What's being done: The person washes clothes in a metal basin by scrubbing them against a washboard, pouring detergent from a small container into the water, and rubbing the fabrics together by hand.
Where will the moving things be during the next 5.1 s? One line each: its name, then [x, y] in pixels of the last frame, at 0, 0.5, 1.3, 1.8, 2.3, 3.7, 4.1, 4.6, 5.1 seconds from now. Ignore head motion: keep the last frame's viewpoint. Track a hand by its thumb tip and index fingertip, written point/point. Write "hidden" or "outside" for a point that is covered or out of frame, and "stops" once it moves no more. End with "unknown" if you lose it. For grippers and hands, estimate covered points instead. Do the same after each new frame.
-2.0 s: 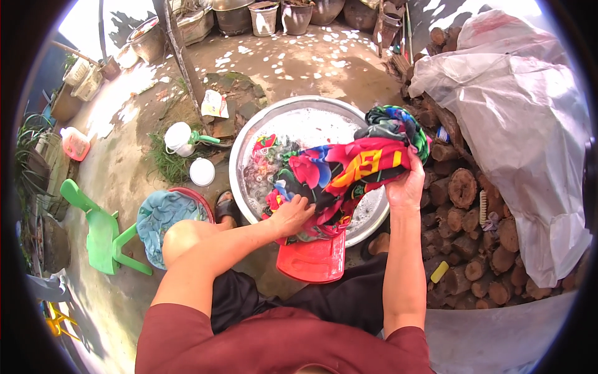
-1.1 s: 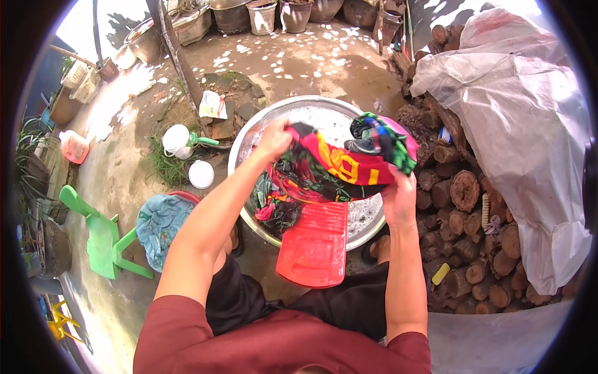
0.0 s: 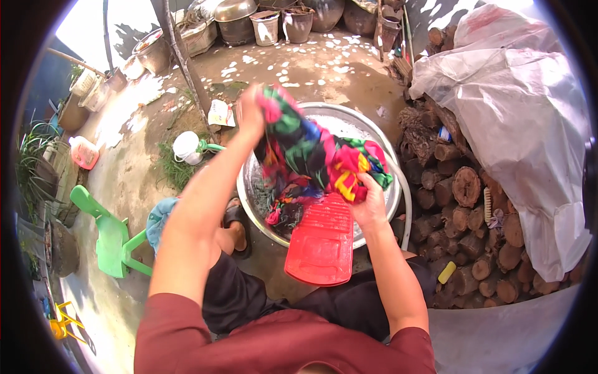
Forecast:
black and pink floral cloth: [316, 161] [320, 185] [303, 191] [303, 189] [300, 189] [311, 192] [308, 193] [304, 189] [302, 190]
left hand: [255, 84]/[272, 100] [319, 191]/[313, 178] [329, 234]/[326, 229] [331, 196]/[327, 201] [332, 218]/[330, 217] [331, 214]/[335, 196] [331, 211]/[332, 199] [329, 245]/[329, 232] [321, 252]/[324, 237]
right hand: [360, 172]/[353, 158] [361, 194]/[364, 175] [331, 240]/[332, 229] [338, 203]/[340, 206] [335, 232]/[338, 224] [353, 220]/[360, 205] [343, 192]/[349, 189] [330, 241]/[333, 229] [326, 251]/[327, 237]

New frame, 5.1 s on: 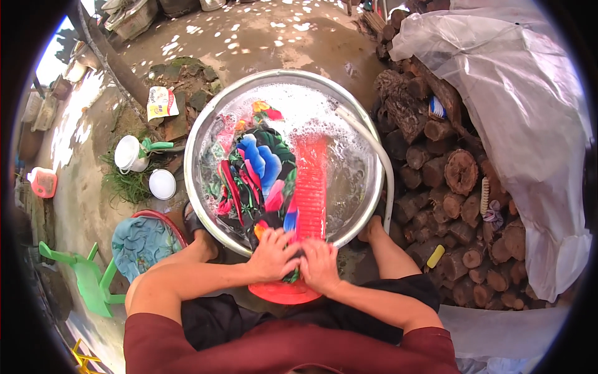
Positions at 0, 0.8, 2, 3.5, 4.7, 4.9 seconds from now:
black and pink floral cloth: [265, 189] [299, 194] [266, 184] [262, 186] [258, 183] [259, 192]
left hand: [299, 260]/[299, 243] [292, 144]/[291, 121] [284, 164]/[277, 146] [295, 243]/[295, 230] [262, 229]/[254, 221] [257, 233]/[251, 224]
right hand: [304, 259]/[303, 243] [352, 182]/[341, 175] [307, 241]/[289, 228] [302, 244]/[305, 236] [291, 234]/[304, 203] [285, 241]/[290, 228]

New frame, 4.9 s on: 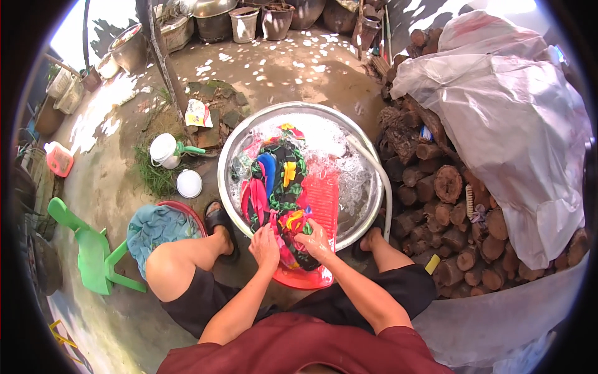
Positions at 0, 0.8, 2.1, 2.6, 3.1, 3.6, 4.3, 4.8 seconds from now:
black and pink floral cloth: [278, 194] [287, 194] [285, 171] [281, 171] [285, 175] [280, 174] [286, 182] [280, 191]
left hand: [272, 232]/[267, 225] [275, 231]/[270, 227] [272, 206]/[272, 215] [279, 203]/[279, 195] [306, 224]/[303, 207] [301, 208]/[297, 203] [300, 200]/[283, 195] [315, 196]/[318, 192]
right hand: [298, 234]/[302, 224] [315, 237]/[330, 218] [302, 232]/[314, 216] [297, 223]/[305, 209] [339, 216]/[340, 208] [309, 209]/[313, 203] [312, 212]/[314, 208] [332, 216]/[329, 212]

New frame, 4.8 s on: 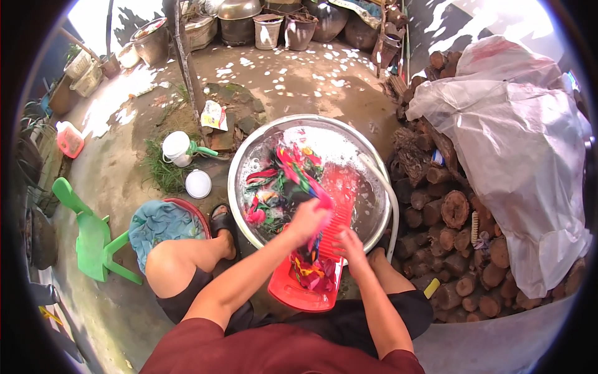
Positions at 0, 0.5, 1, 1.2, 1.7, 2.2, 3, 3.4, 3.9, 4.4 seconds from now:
black and pink floral cloth: [294, 201] [292, 212] [299, 213] [298, 217] [294, 219] [298, 222] [300, 220] [298, 219] [327, 174] [304, 222]
left hand: [328, 211]/[331, 207] [315, 223]/[310, 210] [318, 207]/[319, 202] [318, 192]/[307, 165] [345, 257]/[336, 253] [325, 212]/[321, 199] [321, 219]/[316, 203] [298, 197]/[295, 193] [363, 114]/[369, 104] [318, 245]/[318, 224]
right hand: [341, 232]/[339, 228] [330, 258]/[316, 249] [318, 235]/[323, 233] [315, 232]/[319, 230] [357, 220]/[349, 216] [327, 214]/[331, 210] [329, 213]/[332, 207] [316, 261]/[324, 251] [305, 235]/[307, 223] [315, 278]/[313, 266]

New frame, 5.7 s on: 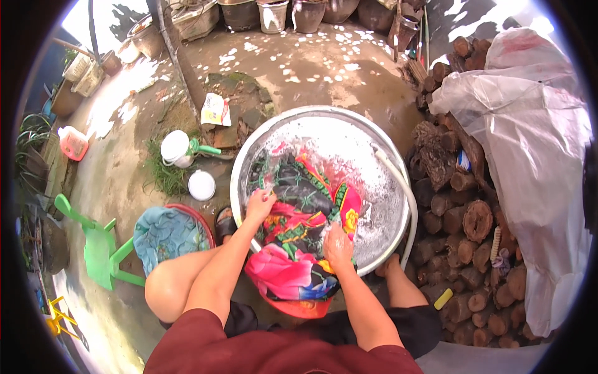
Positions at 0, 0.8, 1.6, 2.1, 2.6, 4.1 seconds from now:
left hand: [275, 197]/[268, 192] [331, 244]/[330, 236] [327, 229]/[316, 218] [283, 155]/[260, 147] [342, 231]/[334, 223] [303, 275]/[297, 267]
right hand: [329, 233]/[333, 230] [316, 240]/[324, 222] [319, 236]/[331, 221] [325, 229]/[338, 213] [355, 218]/[362, 211] [308, 268]/[321, 253]

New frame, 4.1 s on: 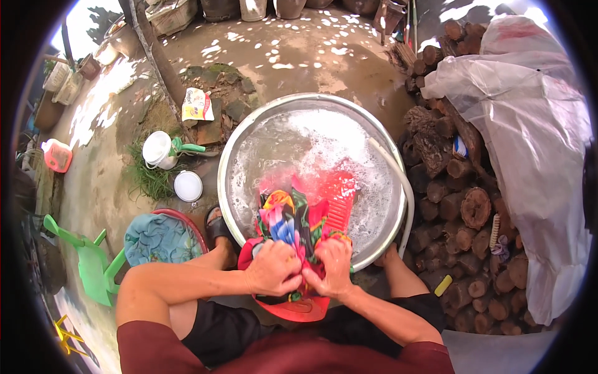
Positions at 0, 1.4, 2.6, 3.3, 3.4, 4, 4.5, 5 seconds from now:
black and pink floral cloth: [292, 234] [309, 215] [324, 207] [332, 202] [322, 197] [343, 189] [320, 180] [316, 187]
left hand: [301, 277]/[294, 269] [281, 209]/[280, 186] [296, 271]/[276, 253] [275, 258]/[270, 240] [272, 245]/[274, 227] [301, 164]/[303, 155] [276, 232]/[284, 205] [312, 206]/[314, 195]
right hand: [305, 269]/[317, 253] [372, 213]/[375, 200] [329, 253]/[338, 238] [344, 245]/[348, 226] [314, 271]/[316, 254] [429, 196]/[428, 184] [316, 245]/[318, 224] [324, 226]/[324, 221]

